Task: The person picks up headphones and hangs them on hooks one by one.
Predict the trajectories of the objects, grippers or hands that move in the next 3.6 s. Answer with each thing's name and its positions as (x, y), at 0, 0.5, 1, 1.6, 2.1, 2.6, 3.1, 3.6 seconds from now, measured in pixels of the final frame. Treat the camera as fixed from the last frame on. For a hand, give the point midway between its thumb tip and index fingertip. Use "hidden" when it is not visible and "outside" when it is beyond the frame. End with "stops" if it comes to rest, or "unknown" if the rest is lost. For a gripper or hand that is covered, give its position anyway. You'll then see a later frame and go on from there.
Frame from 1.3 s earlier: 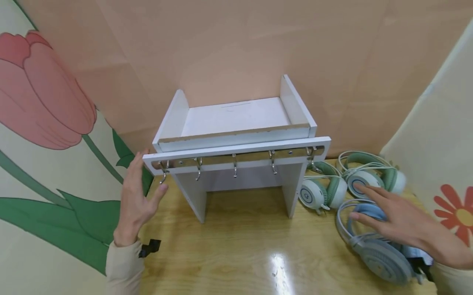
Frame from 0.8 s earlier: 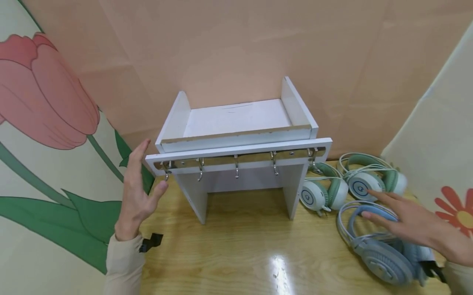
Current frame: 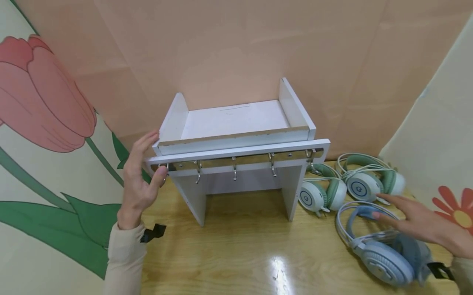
right hand: (385, 206) (392, 204) (396, 209) (398, 214) (395, 220) (392, 225) stops

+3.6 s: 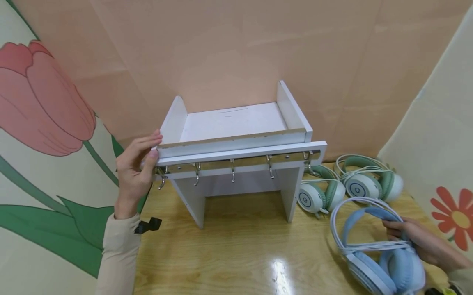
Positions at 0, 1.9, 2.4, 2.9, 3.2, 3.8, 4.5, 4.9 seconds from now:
light blue headphones: (378, 247) hidden (340, 237) (324, 240) (311, 239) (289, 241) (276, 239) (266, 238)

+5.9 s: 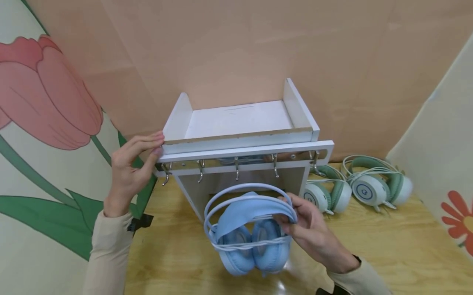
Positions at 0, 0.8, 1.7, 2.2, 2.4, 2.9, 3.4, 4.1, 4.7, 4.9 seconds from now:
light blue headphones: (250, 236) (234, 231) (218, 230) (209, 228) (205, 227) (201, 224) (198, 223) (193, 222) stops
right hand: (292, 223) (272, 219) (254, 220) (243, 219) (240, 218) (233, 217) (226, 214) (220, 213) (215, 213) (215, 213)

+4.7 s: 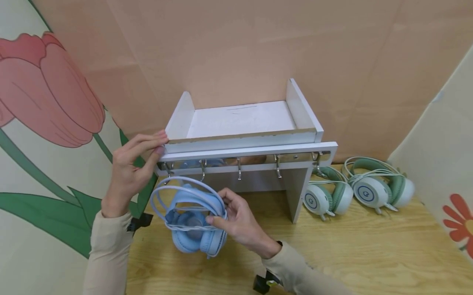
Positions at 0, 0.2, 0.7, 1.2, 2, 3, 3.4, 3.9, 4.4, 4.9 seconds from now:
light blue headphones: (193, 220) (192, 220) (191, 220) (190, 218) (186, 214) (182, 211) stops
right hand: (217, 212) (217, 213) (214, 212) (211, 210) (208, 206) (208, 202) (210, 201) (218, 201) (230, 200) (247, 199)

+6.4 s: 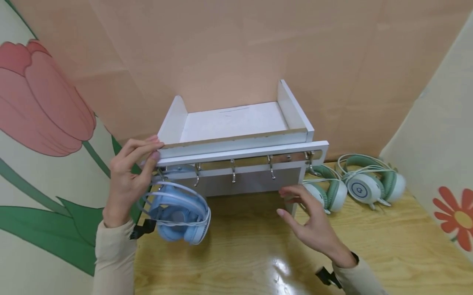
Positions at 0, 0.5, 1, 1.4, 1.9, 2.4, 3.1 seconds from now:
right hand: (288, 201) (300, 198) (310, 193) (317, 188) (323, 178) (326, 168) unknown

